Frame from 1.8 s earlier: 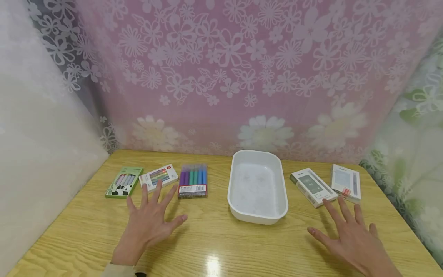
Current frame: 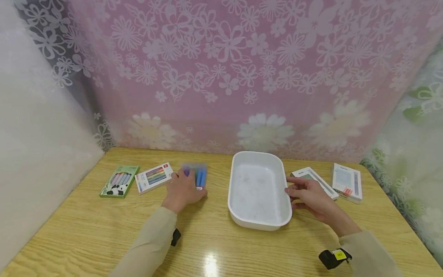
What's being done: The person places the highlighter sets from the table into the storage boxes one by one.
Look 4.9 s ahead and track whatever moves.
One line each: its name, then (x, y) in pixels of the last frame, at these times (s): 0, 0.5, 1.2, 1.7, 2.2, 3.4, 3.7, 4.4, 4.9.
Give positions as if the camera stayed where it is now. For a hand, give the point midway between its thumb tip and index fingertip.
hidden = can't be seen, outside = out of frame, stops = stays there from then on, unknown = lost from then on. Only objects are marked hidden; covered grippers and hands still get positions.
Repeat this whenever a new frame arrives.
clear pack of purple, green and blue highlighters: (192, 180) (195, 181) (198, 179) (197, 178) (205, 177) (239, 177) (249, 178) (261, 190) (257, 199)
left hand: (205, 179) (207, 179) (210, 179) (207, 181) (215, 179) (250, 182) (261, 184) (274, 197) (272, 205)

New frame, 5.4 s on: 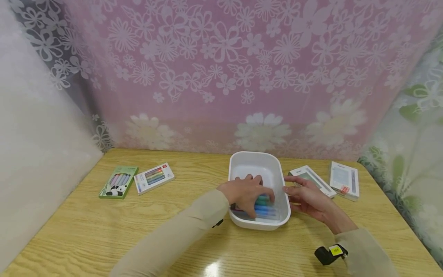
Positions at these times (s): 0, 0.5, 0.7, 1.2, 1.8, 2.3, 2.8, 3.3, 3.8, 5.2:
white box of rainbow highlighters: (154, 177) (154, 177) (154, 177) (154, 177) (154, 177) (154, 177) (154, 177) (154, 177) (159, 180) (169, 175)
left hand: (269, 210) (274, 207) (275, 199) (263, 187) (235, 180) (212, 176) (188, 173) (178, 175) (181, 179) (189, 176)

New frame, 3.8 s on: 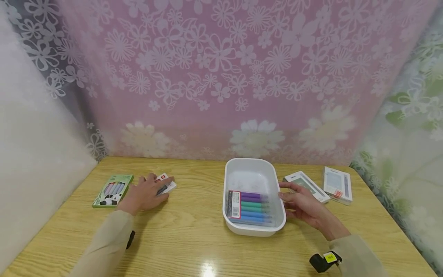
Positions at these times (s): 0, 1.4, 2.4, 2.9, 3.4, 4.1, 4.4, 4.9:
white box of rainbow highlighters: (154, 187) (164, 182) (188, 178) (199, 177) (226, 171) (251, 171) (247, 179) (249, 181)
left hand: (176, 186) (185, 182) (209, 181) (215, 176) (246, 177) (271, 177) (266, 182) (263, 185)

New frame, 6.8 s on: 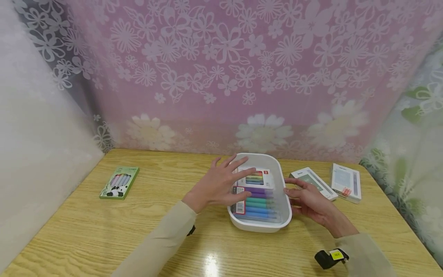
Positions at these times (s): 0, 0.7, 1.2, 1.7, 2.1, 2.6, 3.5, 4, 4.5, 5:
left hand: (257, 181) (236, 179) (219, 177) (198, 173) (186, 171) (173, 172) (149, 169) (142, 173) (143, 174) (148, 175)

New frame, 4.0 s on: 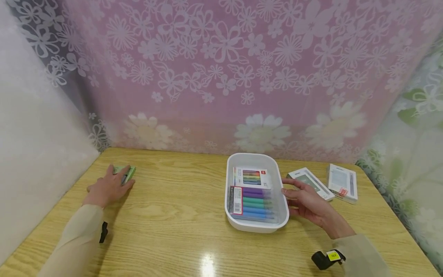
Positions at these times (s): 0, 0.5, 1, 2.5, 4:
green panda highlighter box: (116, 182) (116, 182) (119, 179) (143, 176) (185, 177)
left hand: (138, 173) (139, 174) (144, 174) (165, 176) (207, 181)

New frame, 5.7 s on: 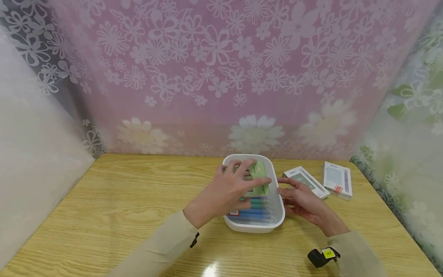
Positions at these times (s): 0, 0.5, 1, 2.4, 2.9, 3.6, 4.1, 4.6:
green panda highlighter box: (244, 180) (248, 189) (249, 197) stops
left hand: (265, 190) (268, 198) (269, 205) (237, 178) (228, 182) stops

